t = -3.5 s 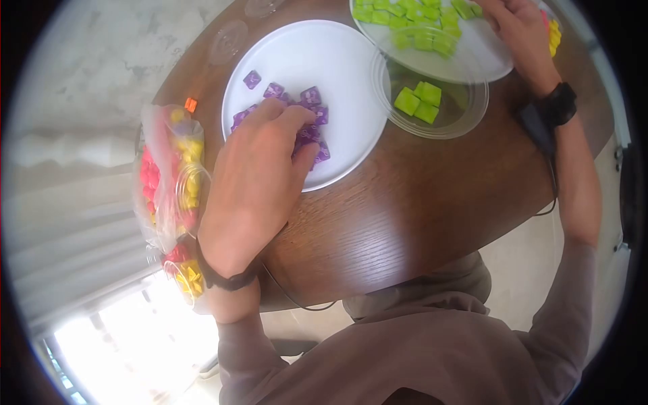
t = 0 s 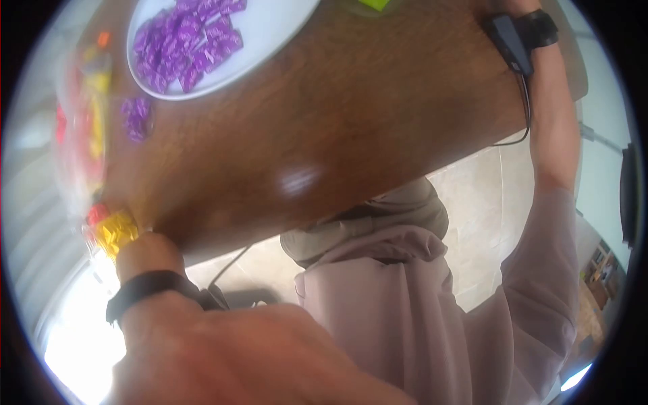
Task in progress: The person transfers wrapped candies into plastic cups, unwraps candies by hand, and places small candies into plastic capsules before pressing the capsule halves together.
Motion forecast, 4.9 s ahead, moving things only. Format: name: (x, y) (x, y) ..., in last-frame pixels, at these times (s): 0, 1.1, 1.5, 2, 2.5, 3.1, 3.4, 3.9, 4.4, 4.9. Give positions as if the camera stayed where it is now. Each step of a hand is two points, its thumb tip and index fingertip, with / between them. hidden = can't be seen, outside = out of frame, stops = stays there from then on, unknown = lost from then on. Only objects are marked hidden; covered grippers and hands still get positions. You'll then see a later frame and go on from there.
purple wrapped candy: hidden hidden hidden hidden hidden hidden hidden hidden (111, 41) (132, 13)

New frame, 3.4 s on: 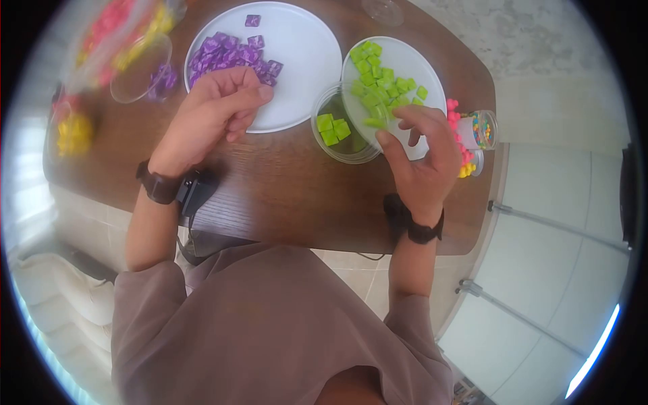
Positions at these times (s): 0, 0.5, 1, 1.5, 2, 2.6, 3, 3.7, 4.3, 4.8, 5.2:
purple wrapped candy: hidden hidden (209, 43) (231, 39) hidden hidden hidden hidden hidden hidden hidden
left hand: (264, 89)/(247, 101) (267, 105)/(255, 108) (214, 73)/(216, 52) (216, 51)/(217, 47) (191, 83)/(187, 60) (480, 299)/(469, 291) (460, 276)/(460, 273) (461, 294)/(455, 285) (420, 359)/(439, 338) (403, 341)/(415, 312) (427, 306)/(412, 302)
right hand: (400, 129)/(420, 123) (412, 182)/(414, 182) (296, 240)/(327, 239) (305, 235)/(332, 236) (304, 236)/(332, 234) (293, 243)/(307, 249) (298, 255)/(313, 257) (294, 263)/(310, 260) (312, 252)/(326, 247) (323, 244)/(345, 244) (326, 233)/(345, 241)

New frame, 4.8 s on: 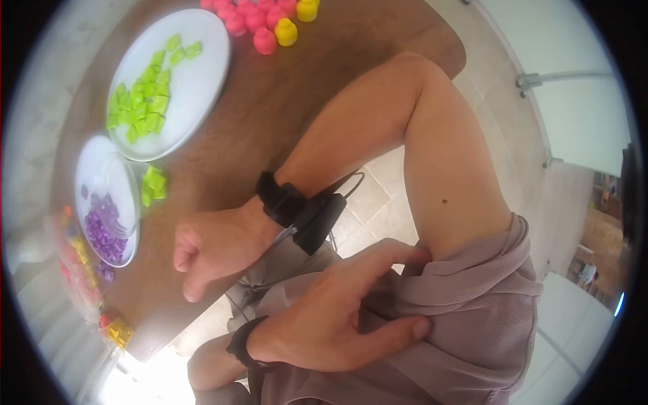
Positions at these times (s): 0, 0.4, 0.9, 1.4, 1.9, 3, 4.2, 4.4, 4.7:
left hand: (415, 329)/(425, 255) (442, 227)/(441, 210) (453, 192)/(461, 186) (432, 231)/(437, 217) (422, 279)/(419, 266) unknown
right hand: (193, 298)/(224, 270) (199, 279)/(233, 260) (193, 271)/(226, 260) (182, 284)/(216, 276) (158, 275)/(207, 258) (114, 86)/(178, 135) unknown

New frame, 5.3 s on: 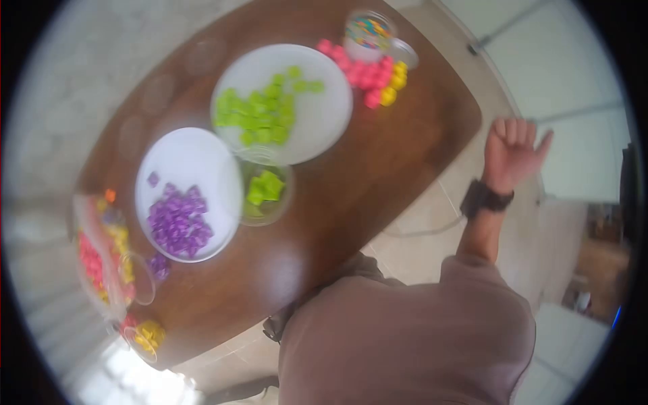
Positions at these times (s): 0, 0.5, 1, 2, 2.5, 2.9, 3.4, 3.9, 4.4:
purple wrapped candy: hidden hidden hidden hidden (194, 245) (135, 284) hidden hidden hidden
green wrapped candy: hidden hidden hidden hidden (217, 122) (217, 122) (217, 122) (218, 117) (261, 196)
right hand: (552, 133)/(529, 150) (508, 145)/(504, 158) (469, 156)/(462, 169) (370, 304)/(380, 290) (308, 317)/(314, 299) (313, 318)/(317, 301) stops

